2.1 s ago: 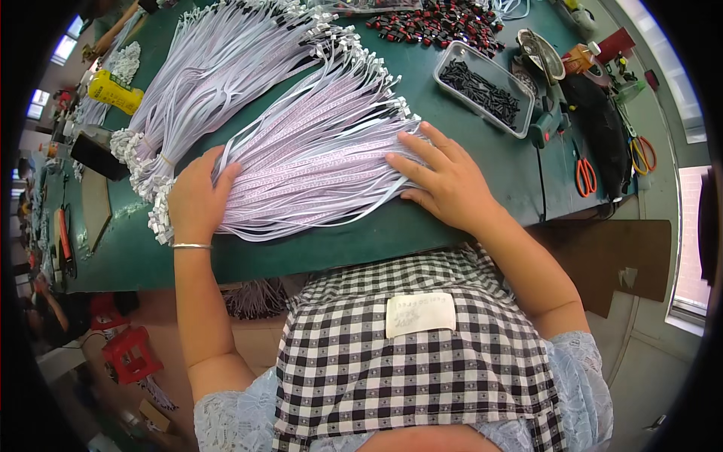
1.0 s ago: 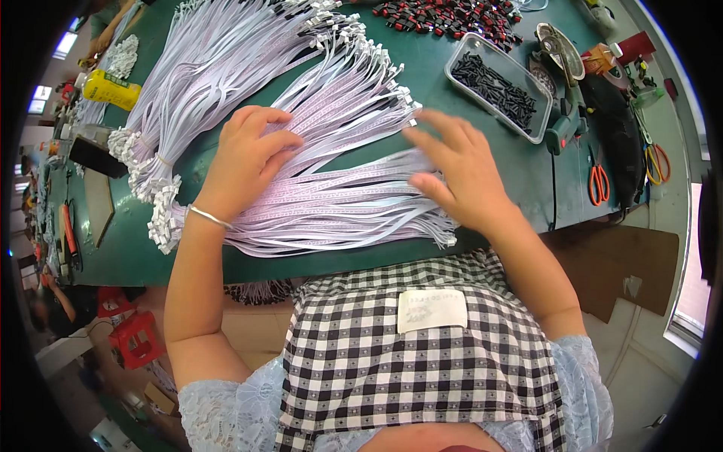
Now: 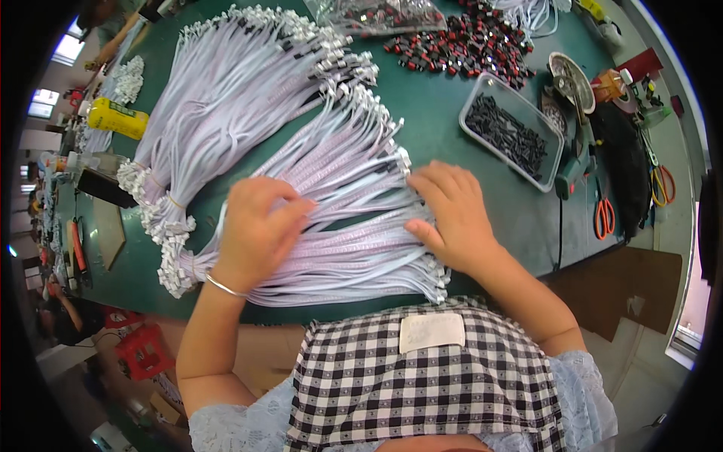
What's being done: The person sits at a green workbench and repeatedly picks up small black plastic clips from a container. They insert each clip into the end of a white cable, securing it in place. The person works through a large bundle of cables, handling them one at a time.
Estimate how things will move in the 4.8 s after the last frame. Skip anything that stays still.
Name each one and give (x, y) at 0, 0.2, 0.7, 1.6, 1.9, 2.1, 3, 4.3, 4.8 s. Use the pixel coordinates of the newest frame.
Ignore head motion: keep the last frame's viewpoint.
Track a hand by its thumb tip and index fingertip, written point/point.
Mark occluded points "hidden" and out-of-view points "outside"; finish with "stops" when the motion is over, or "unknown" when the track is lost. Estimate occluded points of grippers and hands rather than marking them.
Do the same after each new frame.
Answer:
bundle of white and pink cables: (328, 220) (315, 206) (324, 205) (306, 209) stops
left hand: (298, 222)/(306, 207) (345, 219)/(355, 203) (347, 216)/(354, 193) (375, 241)/(380, 226) (398, 225)/(403, 208) (398, 218)/(395, 207) (387, 221)/(393, 212) stops
right hand: (405, 226)/(417, 183) (407, 245)/(415, 213) (405, 214)/(415, 182) (436, 218)/(438, 198) (453, 62)/(451, 48) (455, 57)/(454, 47) (503, 176)/(505, 163) (498, 132)/(498, 126) (473, 212)/(478, 206)

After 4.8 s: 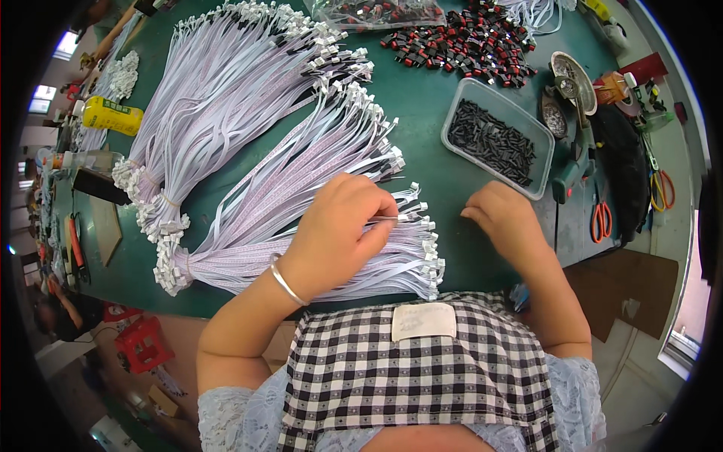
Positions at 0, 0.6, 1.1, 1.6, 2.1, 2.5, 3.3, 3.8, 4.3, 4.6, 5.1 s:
white cable with connector: (386, 218) (376, 201) (376, 196) (390, 182) (389, 184) (392, 190) (372, 197) (372, 198) (375, 198) (380, 208) (390, 202)
small black plastic clip: hidden (462, 203) (397, 194) hidden hidden hidden (394, 201) (389, 204) (391, 204) hidden hidden
left hand: (383, 220)/(382, 212) (379, 211)/(380, 199) (376, 209)/(377, 196) (393, 195)/(395, 190) (399, 197)/(403, 190) (395, 198)/(398, 193) (380, 213)/(377, 205) (379, 213)/(378, 205) (381, 214)/(380, 204) (364, 223)/(376, 196) (371, 207)/(372, 179)
right hand: (468, 213)/(473, 207) (469, 208)/(465, 197) (405, 196)/(400, 186) (410, 181)/(403, 175) (434, 192)/(431, 185) (427, 190)/(425, 183) (402, 207)/(401, 197) (398, 210)/(396, 200) (400, 207)/(399, 199) (405, 211)/(402, 203) (401, 210)/(387, 183)

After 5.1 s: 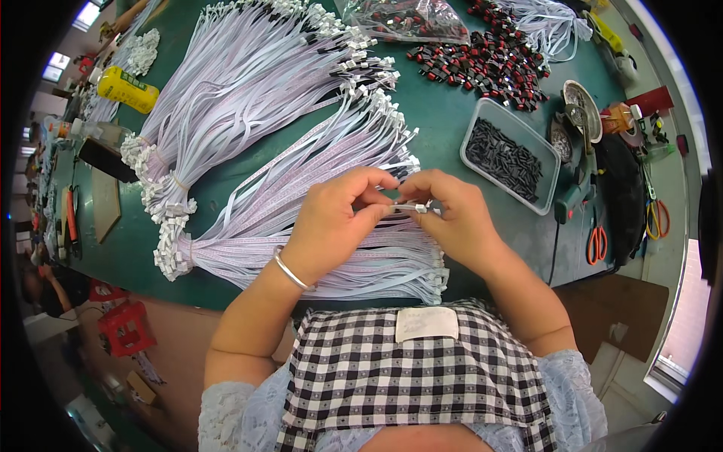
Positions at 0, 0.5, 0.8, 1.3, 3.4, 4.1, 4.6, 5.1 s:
small black plastic clip: hidden hidden hidden hidden (406, 201) (402, 202) (387, 205) hidden
left hand: (386, 211)/(390, 184) (381, 199)/(388, 192) (381, 208)/(388, 199) (374, 193)/(385, 187) (391, 209)/(393, 202) (388, 212)/(391, 200) (379, 215)/(384, 186) (380, 192)/(380, 184)
right hand: (413, 217)/(403, 190) (504, 163)/(504, 151) (504, 162)/(505, 156) (509, 150)/(511, 145) (415, 206)/(413, 197) (413, 205)/(411, 197) (396, 203)/(393, 165) (513, 161)/(512, 149)

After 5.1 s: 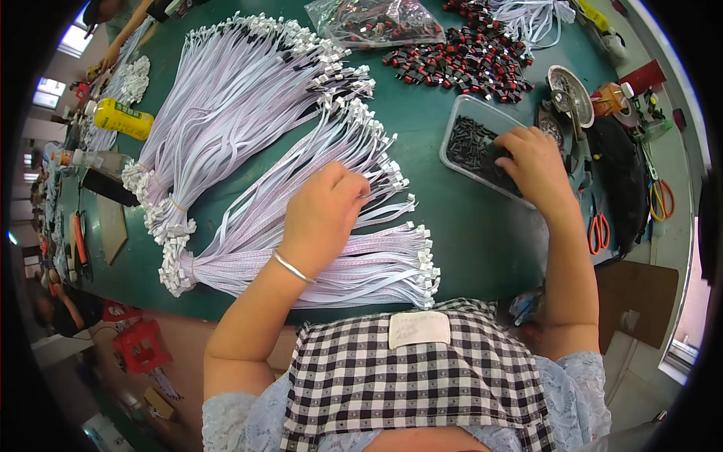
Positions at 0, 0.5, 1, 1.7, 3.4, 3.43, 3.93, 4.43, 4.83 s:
small black plastic clip: hidden hidden hidden (427, 209) (404, 211) (404, 211) (402, 213) (402, 214) (441, 197)
left hand: (365, 200)/(364, 192) (375, 211)/(376, 206) (390, 213)/(390, 207) (398, 222)/(391, 215) (390, 218)/(391, 212) (390, 218)/(391, 213) (391, 224)/(392, 215) (383, 248)/(383, 218) (391, 230)/(388, 216)
right hand: (501, 156)/(499, 143) (494, 157)/(496, 152) (467, 272)/(468, 262) (433, 215)/(430, 203) (413, 216)/(412, 206) (413, 216)/(411, 206) (410, 219)/(409, 209) (409, 218)/(407, 210) (446, 199)/(447, 189)

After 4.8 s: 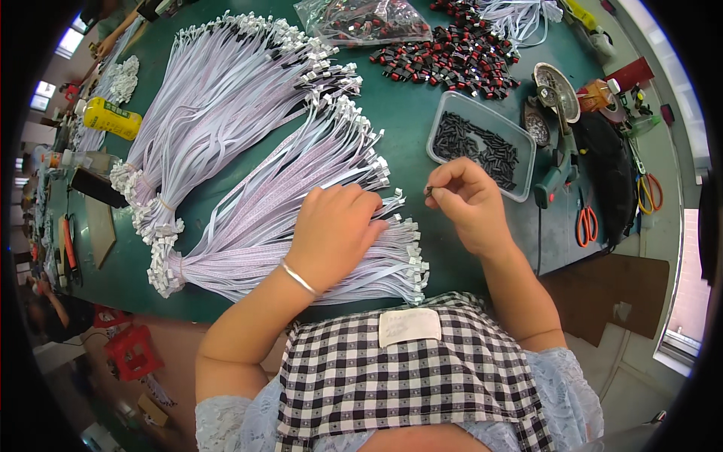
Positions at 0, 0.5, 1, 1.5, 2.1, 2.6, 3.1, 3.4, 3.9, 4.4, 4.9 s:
white cable with connector: hidden (383, 213) (379, 208) (382, 213) (381, 213) (383, 214) (384, 217) (371, 235) hidden hidden hidden
small black plastic clip: (428, 191) (420, 197) (399, 209) (398, 209) (397, 209) (397, 208) (390, 214) hidden hidden hidden hidden
left hand: (379, 226)/(375, 211) (372, 220)/(376, 207) (374, 217)/(374, 211) (375, 221)/(374, 216) (374, 220)/(373, 215) (376, 222)/(375, 217) (374, 227)/(378, 214) (371, 240)/(380, 213) (360, 181)/(357, 171) (390, 222)/(388, 209) (387, 222)/(389, 217)
right hand: (433, 193)/(433, 183) (426, 200)/(423, 188) (405, 216)/(406, 205) (407, 214)/(405, 204) (404, 214)/(404, 206) (404, 213)/(403, 205) (401, 219)/(398, 211) (394, 232)/(388, 226) (417, 185)/(406, 174) (413, 214)/(404, 197) (402, 215)/(396, 205)

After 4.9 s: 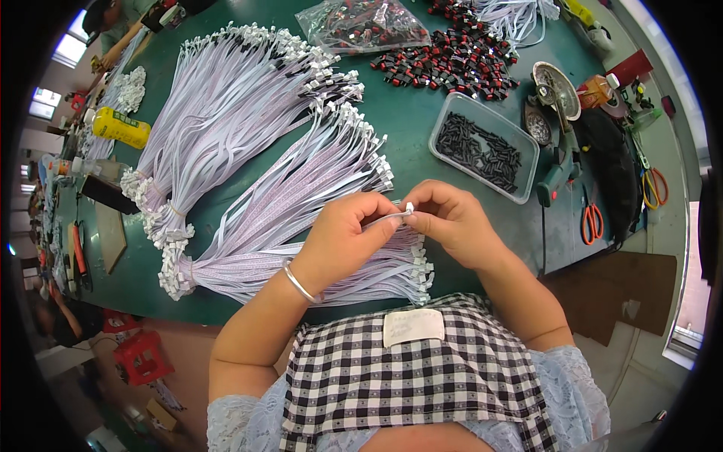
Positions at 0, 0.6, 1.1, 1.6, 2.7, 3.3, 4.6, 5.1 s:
white cable with connector: (401, 212) (389, 204) (380, 200) (391, 203) (375, 199) (382, 203) (386, 206) (390, 208)
left hand: (392, 223)/(394, 218) (384, 212)/(384, 209) (392, 218)/(391, 218) (391, 215)/(388, 208) (380, 211)/(379, 206) (384, 214)/(390, 206) (383, 220)/(385, 208) (382, 226)/(385, 211)
right hand: (406, 216)/(401, 207) (422, 198)/(423, 193) (387, 203)/(382, 189) (411, 200)/(415, 195) (478, 189)/(475, 180) (445, 217)/(439, 202) (409, 211)/(405, 202) (406, 216)/(403, 209)

